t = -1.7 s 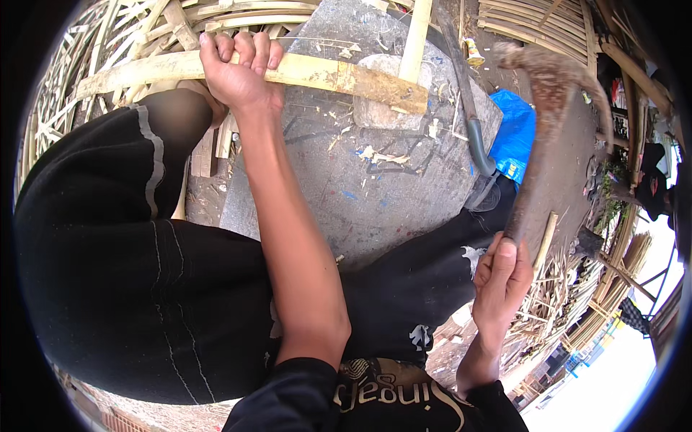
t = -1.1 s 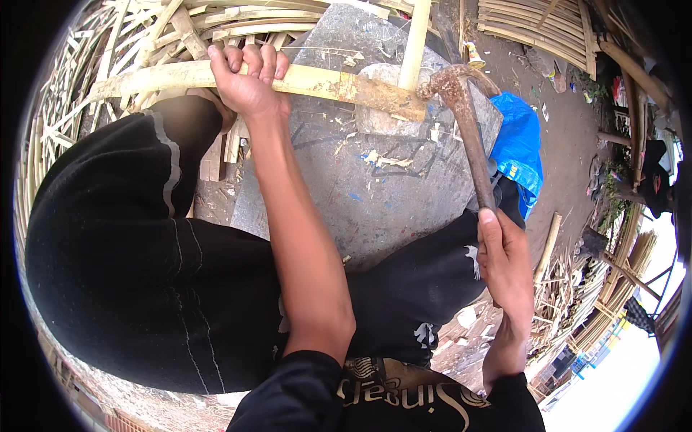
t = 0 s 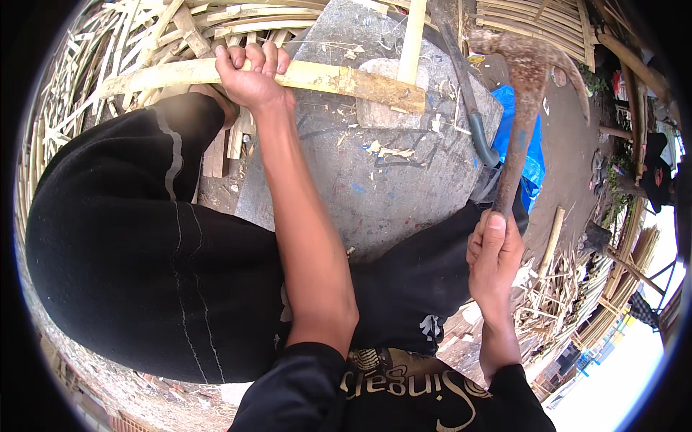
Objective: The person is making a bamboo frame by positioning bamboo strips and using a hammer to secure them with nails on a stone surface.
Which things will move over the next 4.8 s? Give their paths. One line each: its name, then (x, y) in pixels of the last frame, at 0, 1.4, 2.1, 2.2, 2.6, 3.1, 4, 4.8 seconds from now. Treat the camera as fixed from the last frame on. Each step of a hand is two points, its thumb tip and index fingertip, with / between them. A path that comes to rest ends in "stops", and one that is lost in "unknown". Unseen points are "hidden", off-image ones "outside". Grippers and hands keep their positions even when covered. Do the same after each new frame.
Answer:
rusty claw hammer: (520, 130) (469, 168) (426, 150) (409, 151) (395, 154) stops
U-shaped bamboo frame: (276, 72) outside (268, 94) (235, 89) (56, 233) (73, 294) (111, 256) (267, 133)
flat bamboo strip: hidden hidden hidden hidden hidden (278, 3) (445, 52) outside
right hand: (479, 213)/(471, 229) (448, 210)/(434, 231) (408, 187)/(409, 196) (382, 187)/(382, 195) (476, 155)/(456, 147) (355, 9)/(361, 3) (540, 150)/(538, 152) (476, 137)/(488, 126)

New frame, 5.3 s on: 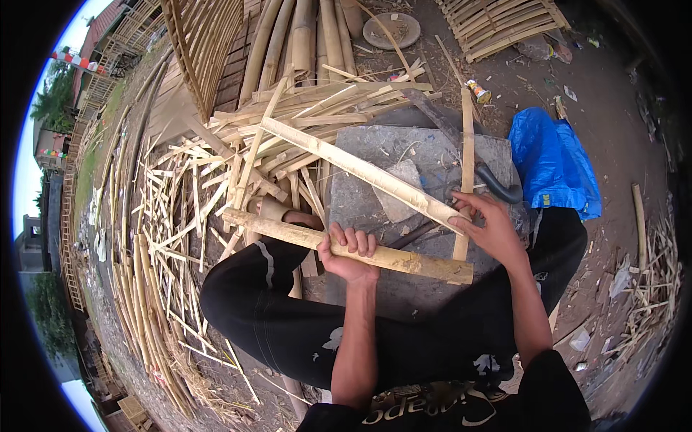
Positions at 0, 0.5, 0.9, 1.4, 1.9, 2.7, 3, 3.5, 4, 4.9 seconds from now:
U-shaped bamboo frame: (346, 248) (352, 246) (357, 248) (366, 252) (387, 247) (378, 245) (383, 246) (389, 250) (417, 242) (437, 246)
flat bamboo strip: (365, 171) (358, 182) (361, 202) (365, 203) (385, 203) (374, 202) (376, 203) (386, 205) (400, 184) (421, 178)
left hand: (326, 234)/(340, 244) (333, 232)/(349, 241) (334, 231)/(353, 245) (342, 238)/(369, 240) (292, 161)/(268, 178) (275, 157)/(266, 165) (266, 169)/(263, 174) (287, 240)/(268, 176) (297, 217)/(283, 183) (316, 193)/(318, 193)
right hand: (452, 224)/(455, 200) (445, 231)/(452, 222) (455, 233)/(466, 207) (473, 203)/(473, 200) (480, 192)/(478, 186) (489, 178)/(483, 175) (495, 171)/(486, 176) (493, 176)/(491, 177) (510, 156)/(511, 159) (528, 164)/(522, 168)

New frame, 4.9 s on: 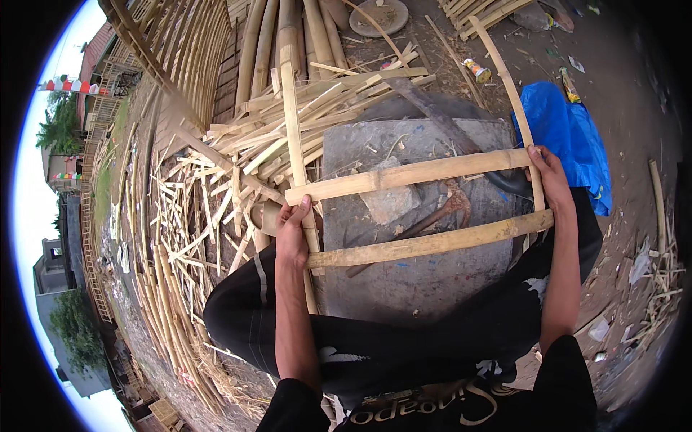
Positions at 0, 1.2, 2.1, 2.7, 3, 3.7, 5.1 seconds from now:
U-shaped bamboo frame: (432, 244) (437, 245) (475, 236) (500, 228) (500, 228) (496, 245) (476, 249)
flat bamboo strip: (411, 174) (407, 182) (457, 171) (477, 165) (477, 166) (483, 181) (474, 177)
left hand: (306, 199)/(309, 198) (296, 202)/(303, 204) (357, 191)/(356, 188) (393, 191)/(353, 185) (395, 192)/(358, 178) (391, 195)/(358, 180) (399, 193)/(365, 181)
right hand: (530, 147)/(524, 152) (528, 151)/(524, 147) (573, 137)/(567, 129) (582, 127)/(575, 123) (577, 130)/(571, 127) (591, 158)/(591, 152) (534, 218)/(531, 207)

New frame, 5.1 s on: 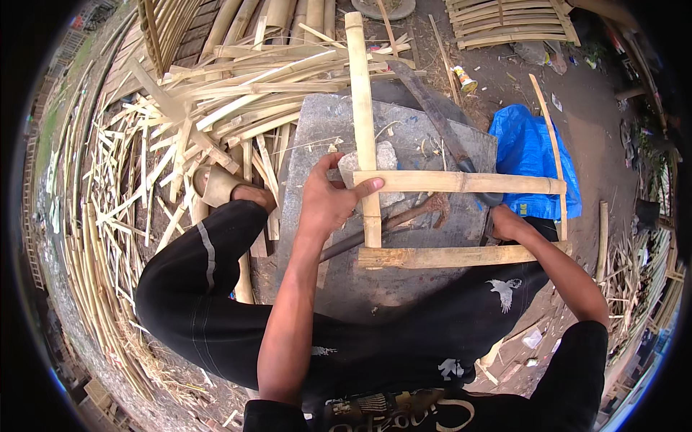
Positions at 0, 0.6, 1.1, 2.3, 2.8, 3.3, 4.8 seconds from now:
small metal nail: hidden hidden hidden (378, 171) (370, 172) (377, 173) (361, 172)
left hand: (382, 182)/(338, 162) (381, 183)/(336, 162) (381, 182)/(337, 162) (361, 185)/(326, 152) unknown
right hand: (492, 229)/(489, 218) (497, 232)/(491, 231) (505, 224)/(504, 223) (380, 169)/(378, 168) (376, 173)/(375, 171) (380, 172)/(380, 169) (367, 175)/(372, 168)

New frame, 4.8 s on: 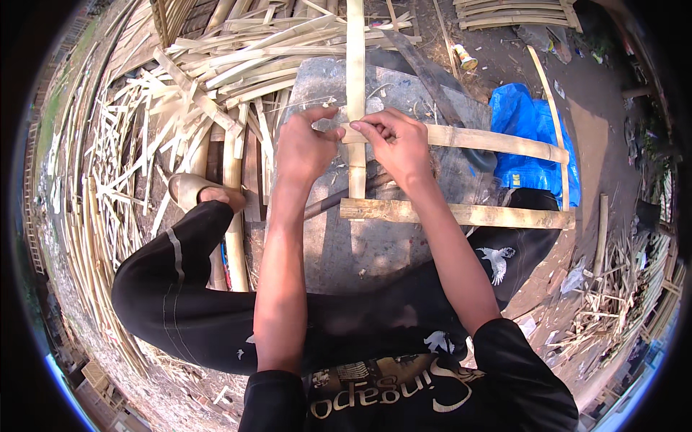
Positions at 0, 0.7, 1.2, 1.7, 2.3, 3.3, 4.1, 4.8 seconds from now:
rusty claw hammer: (341, 195) (341, 195) (341, 195) (341, 195) (393, 178) (408, 190) (371, 262) (461, 296)
small metal nail: (351, 124) (365, 127) (366, 127) (361, 125) (362, 126) (364, 122) (366, 121) (370, 120)
left hand: (339, 134)/(329, 115) (365, 132)/(364, 120) (356, 132)/(360, 124) (351, 128)/(355, 123) (351, 130)/(356, 124) (356, 125)/(360, 120) (356, 122)/(359, 114) (360, 118)/(362, 110)
right hand: (356, 127)/(363, 122) (363, 134)/(367, 126) (366, 134)/(368, 126) (408, 182)/(408, 167) (387, 190)/(405, 170) (388, 245)/(371, 218) (455, 244)/(417, 280) (492, 368)/(510, 365)

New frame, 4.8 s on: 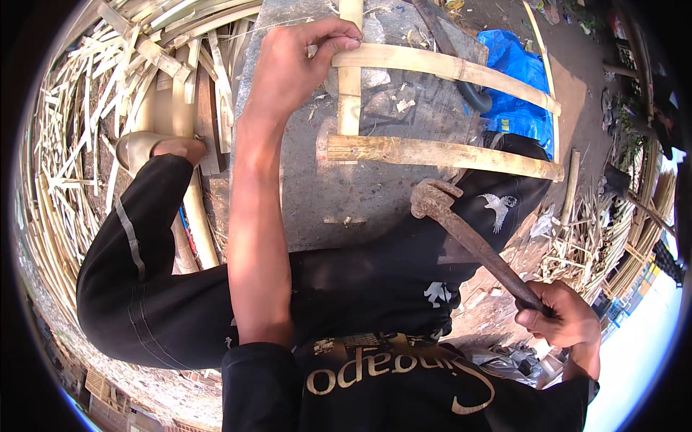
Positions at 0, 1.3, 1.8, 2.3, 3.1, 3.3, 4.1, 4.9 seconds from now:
rusty claw hammer: (476, 246) (400, 98) (428, 95) (407, 103) (397, 107) (426, 101) (418, 100) (407, 20)
flat bamboo strip: (456, 68) (454, 63) (456, 64) (452, 63) (450, 60) (448, 59) (448, 55) (449, 64)
small metal nail: (359, 43) hidden (354, 47) (348, 52) (352, 48) (353, 47) (351, 50) (344, 53)
left hand: (346, 41)/(348, 33) (341, 47)/(326, 22) (341, 50)/(327, 30) (334, 51)/(318, 37) (336, 51)/(318, 38) (341, 52)/(323, 37) (343, 52)/(322, 39) (333, 58)/(341, 42)
right hand: (509, 319)/(521, 314) (425, 190)/(426, 211) (433, 199)/(429, 215) (424, 200)/(422, 213) (423, 200)/(420, 213) (428, 209)/(423, 221) (429, 208)/(421, 220) (399, 67)/(432, 63)

